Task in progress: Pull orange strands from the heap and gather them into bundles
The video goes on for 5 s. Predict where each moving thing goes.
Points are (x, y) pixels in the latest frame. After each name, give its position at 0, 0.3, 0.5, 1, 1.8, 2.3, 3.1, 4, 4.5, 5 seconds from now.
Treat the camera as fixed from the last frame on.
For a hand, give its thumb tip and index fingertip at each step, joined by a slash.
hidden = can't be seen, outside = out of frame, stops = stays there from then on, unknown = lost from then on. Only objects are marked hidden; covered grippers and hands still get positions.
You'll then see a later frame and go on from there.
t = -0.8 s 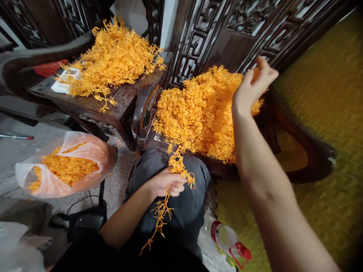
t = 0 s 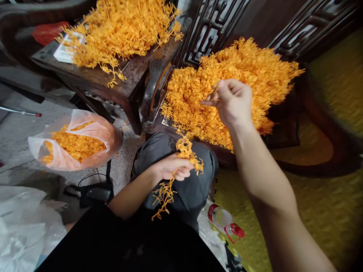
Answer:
branching orange stem: (175, 174) (175, 169) (177, 170) (174, 168) (179, 167) (185, 163) (188, 167) (186, 176) (188, 167) (189, 168)
small bunch of orange sprigs: hidden hidden hidden (221, 139) (233, 137) (238, 149) hidden hidden (240, 167) (265, 142)
left hand: (195, 169)/(181, 167) (197, 162)/(185, 163) (199, 164)/(188, 164) (189, 159)/(178, 159) (196, 160)/(186, 158) (191, 164)/(190, 141) (187, 160)/(181, 139) (186, 160)/(183, 138) (188, 158)/(185, 140) (185, 160)/(186, 145)
right hand: (209, 90)/(209, 95) (209, 133)/(211, 133) (198, 150)/(192, 147) (227, 131)/(224, 137) (234, 129)/(233, 130) (224, 150)/(229, 151) unknown

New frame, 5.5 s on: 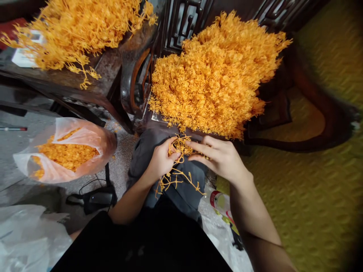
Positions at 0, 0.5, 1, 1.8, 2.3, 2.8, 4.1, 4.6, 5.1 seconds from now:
branching orange stem: (180, 162) (183, 160) (183, 160) (183, 160) (183, 160) (178, 165) (183, 170) (187, 154) (184, 161)
small bunch of orange sprigs: (248, 132) (240, 142) (228, 150) (241, 195) (256, 176) (210, 152) (206, 158) (230, 160) (198, 167)
left hand: (178, 153)/(179, 138) (174, 165)/(169, 142) (215, 162)/(211, 151) (215, 208)/(200, 214) (142, 139)/(139, 144) (138, 137)/(139, 133) (191, 145)/(186, 150) (187, 158)/(182, 163) (184, 174)/(181, 177)
right hand: (194, 159)/(188, 144) (247, 131)/(239, 130) (234, 137)/(223, 134) (235, 204)/(229, 199) (262, 173)/(257, 170) (195, 149)/(196, 150) (190, 152)/(189, 154) (216, 153)/(214, 151) (185, 173)/(182, 161)

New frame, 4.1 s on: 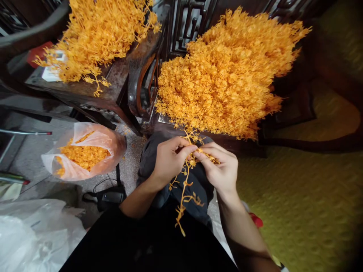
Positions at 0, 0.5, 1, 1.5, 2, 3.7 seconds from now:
branching orange stem: (187, 170) (192, 154) (189, 161) (190, 162) (185, 166) (198, 164)
small bunch of orange sprigs: (211, 158) (237, 160) (204, 168) (235, 157) (250, 153) (242, 171)
left hand: (196, 146)/(191, 151) (192, 159)/(186, 163) (189, 175)/(186, 177) (188, 183)/(178, 187) (168, 151)/(163, 157) (199, 141)/(193, 124)
right hand: (195, 153)/(194, 154) (222, 154)/(220, 151) (190, 173)/(187, 161) (224, 148)/(223, 155) (235, 145)/(236, 144) (217, 165)/(222, 151)

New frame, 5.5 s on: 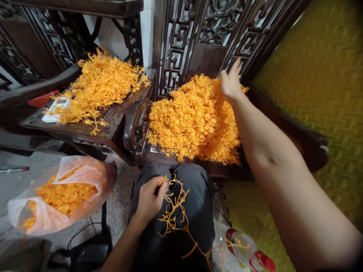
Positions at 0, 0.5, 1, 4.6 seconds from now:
branching orange stem: (179, 212) (194, 259) outside (143, 221)
left hand: (165, 184)/(168, 184) (194, 267)/(191, 217) (189, 250)/(185, 222) (115, 206)/(127, 199)
right hand: (228, 67)/(241, 61) outside/(216, 241) outside/(204, 241) (170, 192)/(167, 187)

